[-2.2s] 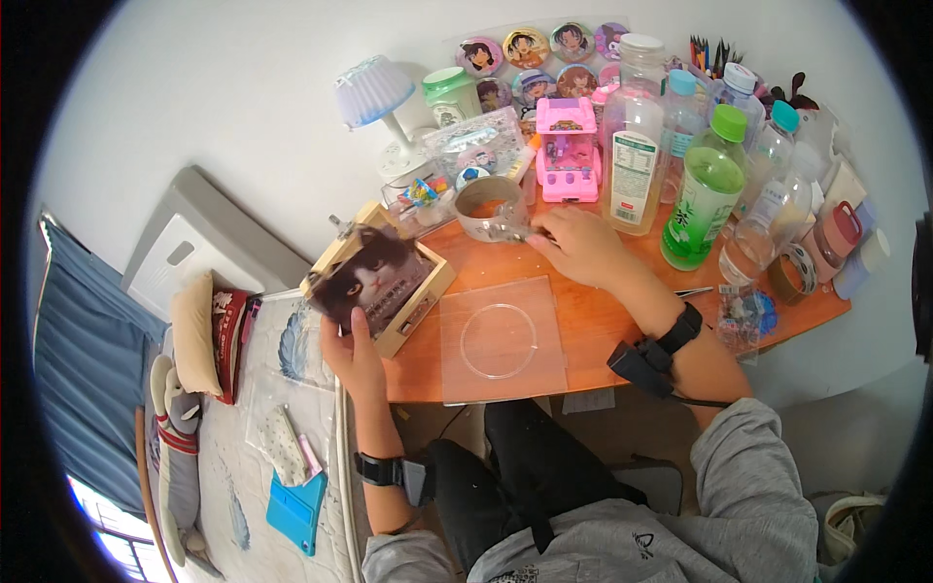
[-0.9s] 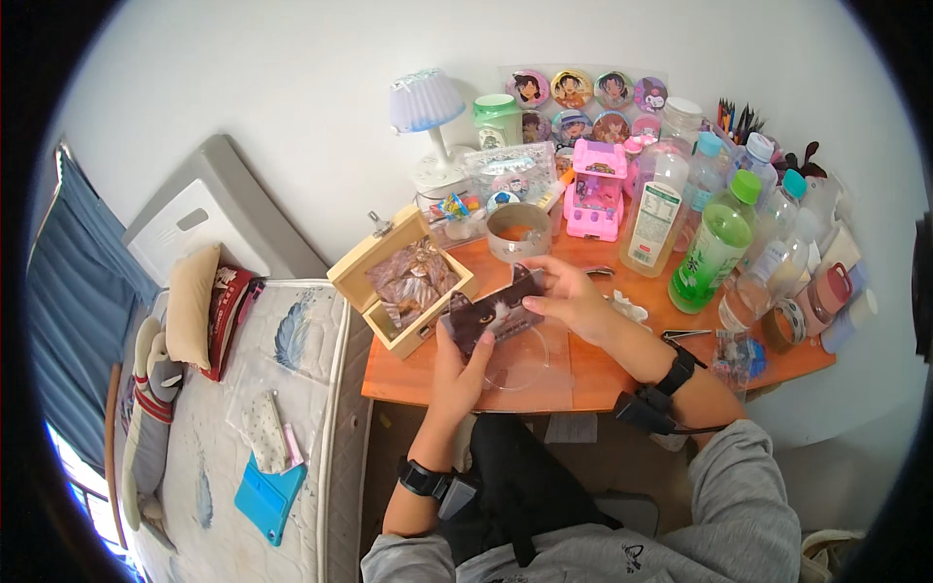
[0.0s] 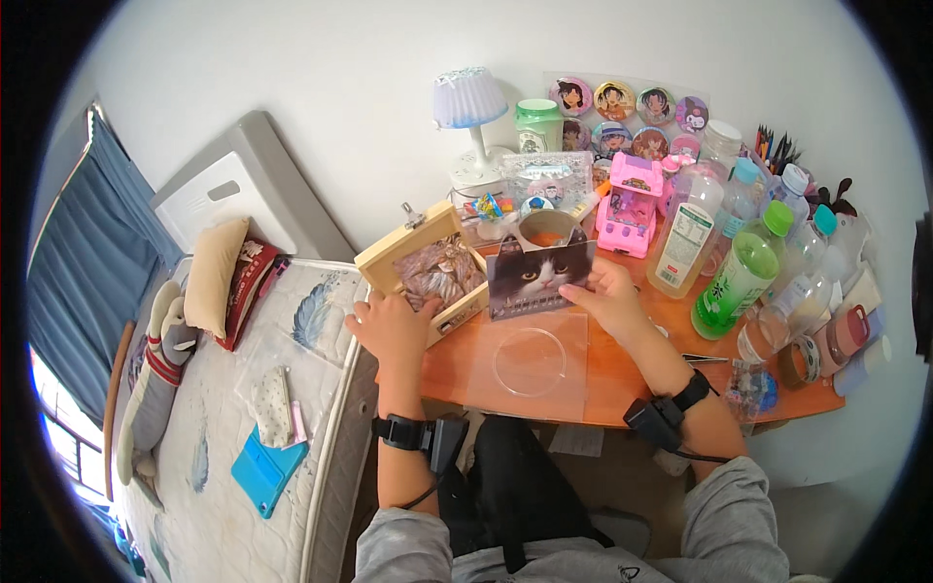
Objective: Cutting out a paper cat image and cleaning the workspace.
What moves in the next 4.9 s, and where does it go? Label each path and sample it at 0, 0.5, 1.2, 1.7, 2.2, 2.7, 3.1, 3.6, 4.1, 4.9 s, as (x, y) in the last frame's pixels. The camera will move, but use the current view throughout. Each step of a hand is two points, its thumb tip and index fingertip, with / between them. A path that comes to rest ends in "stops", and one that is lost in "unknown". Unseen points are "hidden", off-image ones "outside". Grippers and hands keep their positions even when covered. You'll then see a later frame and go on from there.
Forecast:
black-and-white cat face pouch: (541, 275) (554, 264) (541, 285) (456, 249) (437, 276) (431, 259) stops
brown tabby cat pouch: (439, 274) (495, 285) hidden hidden hidden hidden hidden hidden hidden hidden
wooden box with hinged lid: (426, 273) (426, 273) (429, 277) (445, 281) (446, 277) (432, 268) (435, 258) stops
left hand: (430, 303)/(398, 306) (495, 316)/(491, 314) (443, 337)/(426, 323) (447, 332)/(399, 285) (451, 328)/(397, 287) (442, 322)/(389, 288) (428, 311)/(392, 287) (405, 308)/(401, 297) (405, 312)/(408, 316) (392, 318)/(395, 325)
right hand: (561, 290)/(558, 263) (573, 280)/(570, 248) (566, 295)/(558, 267) (489, 260)/(487, 236) (484, 251)/(483, 240) (550, 264)/(552, 260) (568, 270)/(575, 271) (526, 341)/(522, 310) (528, 351)/(526, 332) (521, 349)/(522, 336)

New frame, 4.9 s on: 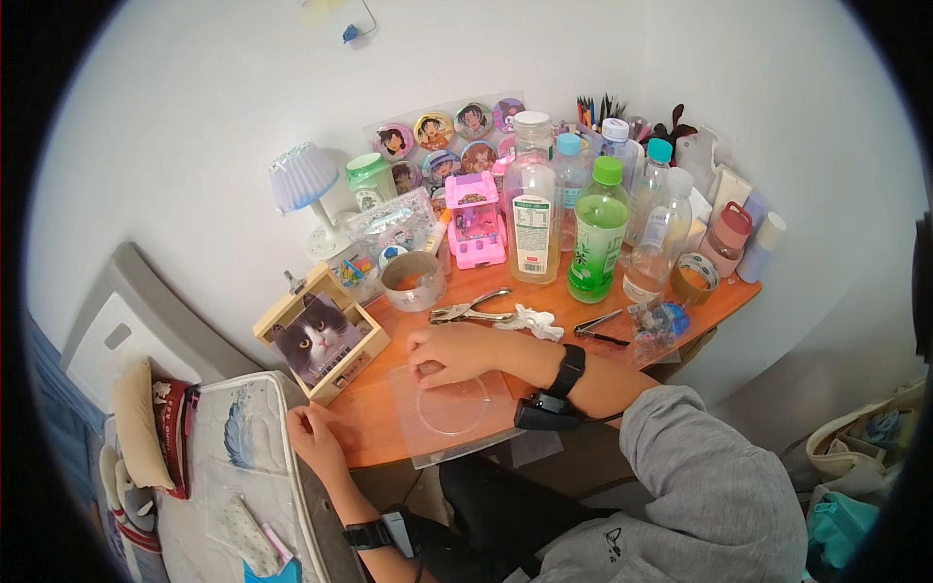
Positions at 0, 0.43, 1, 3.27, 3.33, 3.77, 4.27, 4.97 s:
right hand: (430, 387)/(426, 376) (426, 379)/(426, 374) (428, 378)/(425, 372) (428, 377)/(426, 372) (427, 377)/(425, 373) (427, 377)/(426, 374) (427, 377)/(427, 372) (496, 326)/(487, 305)

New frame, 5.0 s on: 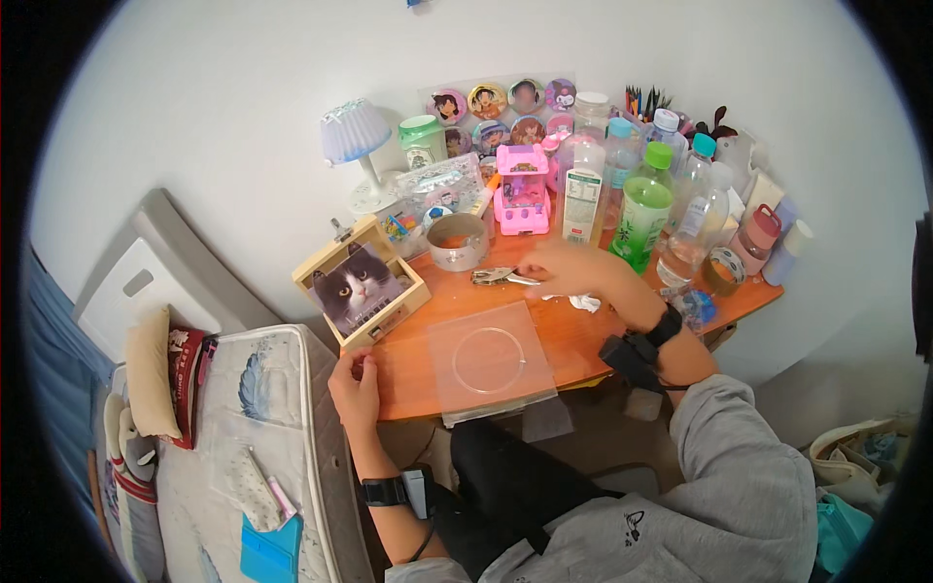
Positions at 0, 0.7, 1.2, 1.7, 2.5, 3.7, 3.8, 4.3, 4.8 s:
clear square plastic sheet: (488, 360) (488, 360) (487, 361) (505, 361) (508, 360) (491, 350) stops
crumpled white tissue: (583, 302) (487, 329) (501, 355) (537, 352) (536, 349) (497, 316) (484, 347) (482, 337) (482, 312)
left hand: (368, 359)/(367, 352) (371, 355)/(370, 350) (370, 354)/(369, 350) (371, 356)/(370, 351) (368, 356)/(366, 351) (502, 373)/(473, 335) stops
right hand: (535, 294)/(527, 273) (516, 331)/(506, 328) (533, 351)/(518, 351) (563, 347)/(549, 351) (558, 356)/(555, 352) (519, 315)/(508, 310) (511, 337)/(500, 331) (500, 348)/(491, 340) (501, 323)/(495, 316)

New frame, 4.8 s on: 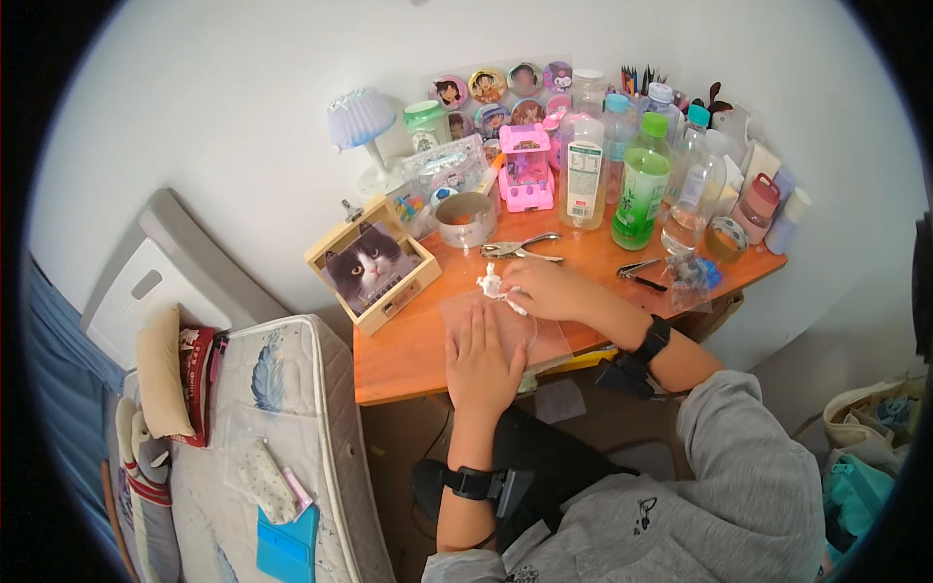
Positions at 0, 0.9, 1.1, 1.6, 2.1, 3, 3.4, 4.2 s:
clear square plastic sheet: (504, 326) (503, 333) (505, 334) (501, 332) (497, 330) (475, 320) (479, 328) (484, 322)
crumpled white tissue: (494, 284) (493, 318) (490, 297) (503, 307) (549, 287) (567, 279) (546, 284) (509, 280)
right hand: (514, 296)/(507, 289) (518, 311)/(518, 308) (513, 294)/(511, 291) (529, 311)/(525, 307) (576, 297)/(573, 294) (581, 295)/(578, 277) (563, 304)/(560, 289) (559, 287)/(551, 283)

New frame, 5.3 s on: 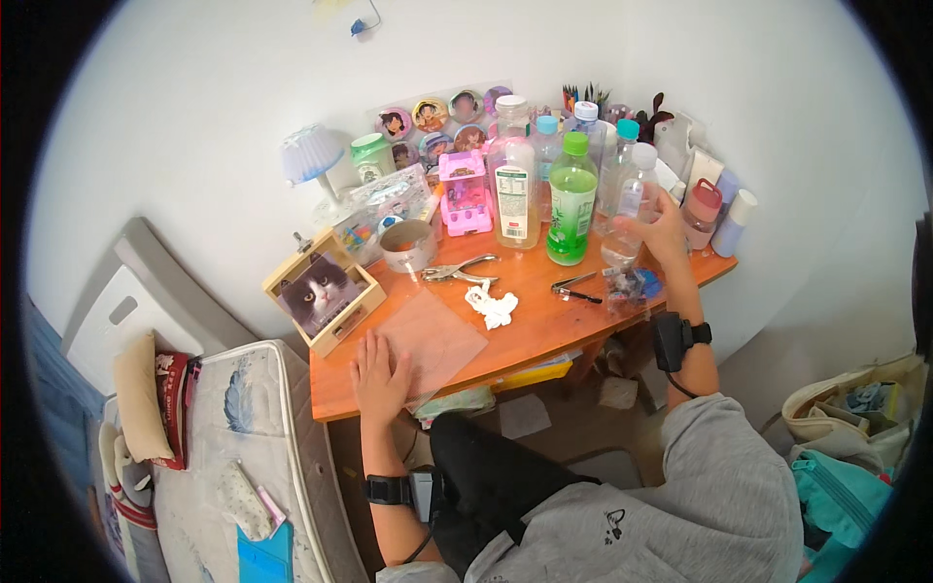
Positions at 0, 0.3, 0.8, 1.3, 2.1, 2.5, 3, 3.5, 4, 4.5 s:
crumpled white tissue: (491, 305) (491, 305) (491, 305) (487, 309) (483, 313) (469, 340) (463, 362) (460, 367) stops
clear plastic water bottle: (630, 211) (625, 228) (458, 366) (443, 408) (405, 416) (416, 406) (423, 408) (419, 407) stops
white bottle cap: (643, 154) (597, 200) (490, 303) (473, 336) (538, 283) stops
left hand: (402, 358)/(377, 337) (433, 372)/(409, 327) (476, 401)/(430, 349) (463, 457)/(447, 381) (430, 448)/(389, 388) (435, 448)/(395, 384) (430, 450)/(400, 389) (414, 448)/(395, 386) (410, 449)/(392, 385) (403, 444)/(392, 381)
right hand: (619, 220)/(641, 183) (611, 252)/(635, 184) (469, 321)/(486, 278) (482, 341)/(468, 334) (494, 315)/(477, 302) (464, 315)/(461, 330) (455, 330)/(452, 350) (451, 336)/(450, 353) stops

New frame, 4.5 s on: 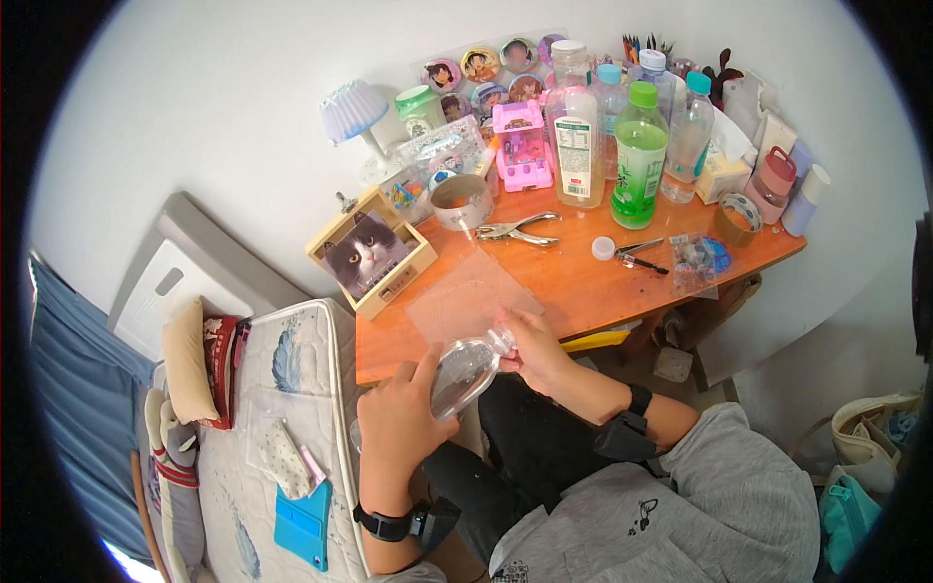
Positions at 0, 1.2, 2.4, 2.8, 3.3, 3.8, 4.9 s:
crumpled white tissue: (507, 343) hidden (435, 311) (435, 311) (435, 311) (435, 311) (474, 314)
clear plastic water bottle: (461, 377) (446, 421) (501, 398) (515, 403) (523, 432) (666, 299) (675, 172)
white bottle cap: (602, 249) (602, 249) (517, 340) (537, 350) (546, 384) hidden (690, 104)
left hand: (446, 416)/(439, 350) (478, 445)/(426, 399) (526, 429)/(481, 372) (535, 436)/(499, 373) (541, 459)/(524, 392) (548, 403)/(511, 332) (469, 325)/(468, 315)
right hand: (500, 307)/(500, 326) (422, 262)/(444, 292) (540, 345)/(515, 315) (552, 365)/(528, 345) (537, 382)/(550, 369) (712, 243)/(705, 225) (636, 189)/(636, 179)

